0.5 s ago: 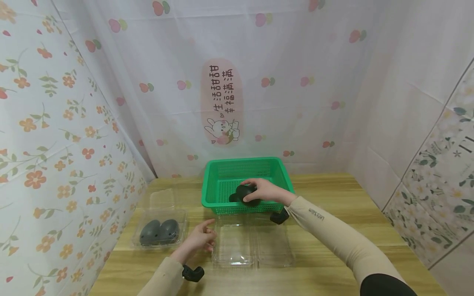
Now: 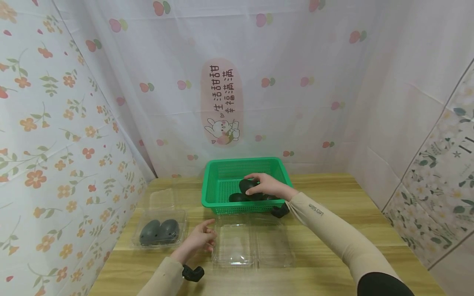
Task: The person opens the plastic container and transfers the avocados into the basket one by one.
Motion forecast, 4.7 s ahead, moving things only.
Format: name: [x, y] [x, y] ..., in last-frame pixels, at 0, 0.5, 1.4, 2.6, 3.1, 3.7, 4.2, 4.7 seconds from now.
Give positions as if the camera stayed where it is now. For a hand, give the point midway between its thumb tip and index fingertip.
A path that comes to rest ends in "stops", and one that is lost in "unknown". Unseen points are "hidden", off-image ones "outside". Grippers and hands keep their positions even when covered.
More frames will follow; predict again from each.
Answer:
dark green avocado: [250, 188] [254, 183] [264, 179] [267, 183] [266, 184] stops
right hand: [247, 186] [251, 180] [262, 174] [265, 177] [262, 178] [265, 180] stops

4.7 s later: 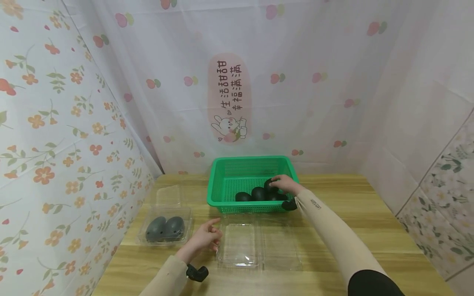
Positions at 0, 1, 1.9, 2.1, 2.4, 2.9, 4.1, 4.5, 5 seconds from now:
empty clear plastic clamshell container: [259, 244] [258, 244] [260, 243] [263, 243] [266, 242] [274, 241] [304, 242] [319, 239] [341, 234]
left hand: [223, 228] [223, 228] [202, 218] [190, 216] [182, 219] [181, 221] unknown
right hand: [273, 183] [260, 229] [262, 228] [263, 228] [268, 228] [277, 228] [311, 228] [328, 226] [348, 220]

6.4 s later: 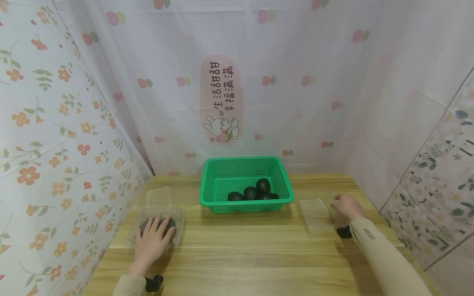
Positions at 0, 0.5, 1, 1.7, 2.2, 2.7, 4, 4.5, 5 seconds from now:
empty clear plastic clamshell container: [330, 214] [328, 213] [329, 213] [334, 213] [334, 212] [334, 207] [327, 199] stops
clear plastic clamshell container with two avocados: [157, 229] [156, 229] hidden hidden [157, 229] hidden [162, 229] [171, 233] [185, 234]
right hand: [338, 202] [337, 203] [338, 205] [344, 216] [345, 219] [344, 210] [325, 193] [297, 203] [246, 229]

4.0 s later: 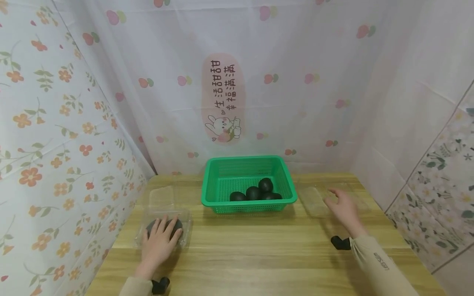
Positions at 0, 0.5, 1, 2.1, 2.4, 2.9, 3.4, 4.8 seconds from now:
clear plastic clamshell container with two avocados: [164, 229] [173, 233] [186, 234] [203, 241] [204, 241] [212, 241] [224, 242] [246, 242]
left hand: [182, 224] [190, 228] [204, 232] [205, 233] [192, 231] [200, 237] [213, 242] [238, 250]
right hand: [329, 193] [300, 203] [248, 230] [209, 247] [209, 249] [220, 248] [233, 247] [238, 253]

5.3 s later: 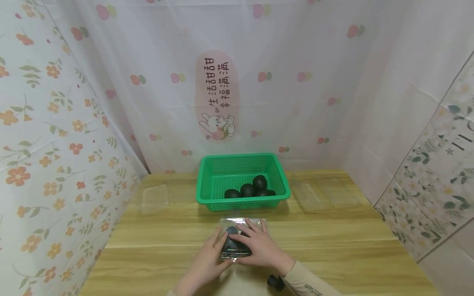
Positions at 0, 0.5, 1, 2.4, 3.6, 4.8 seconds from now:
left hand: [232, 247] [228, 245] [227, 243] [226, 243] [224, 242] [218, 236]
right hand: [234, 250] [234, 249] [235, 247] [236, 236] [236, 223] [249, 206]

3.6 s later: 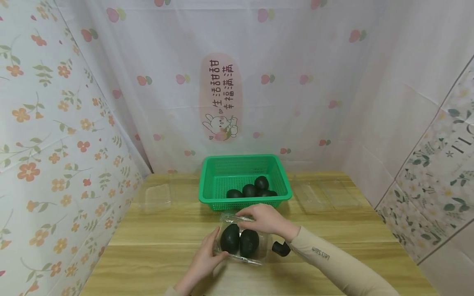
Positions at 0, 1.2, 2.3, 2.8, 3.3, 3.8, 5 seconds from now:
clear plastic clamshell container with two avocados: [241, 238] [243, 235] [250, 235] [252, 235] stops
left hand: [226, 241] [221, 235] [219, 228] [221, 225] [220, 221] stops
right hand: [239, 222] [251, 205] [276, 211] [283, 216] [288, 224] [289, 229] [288, 236]

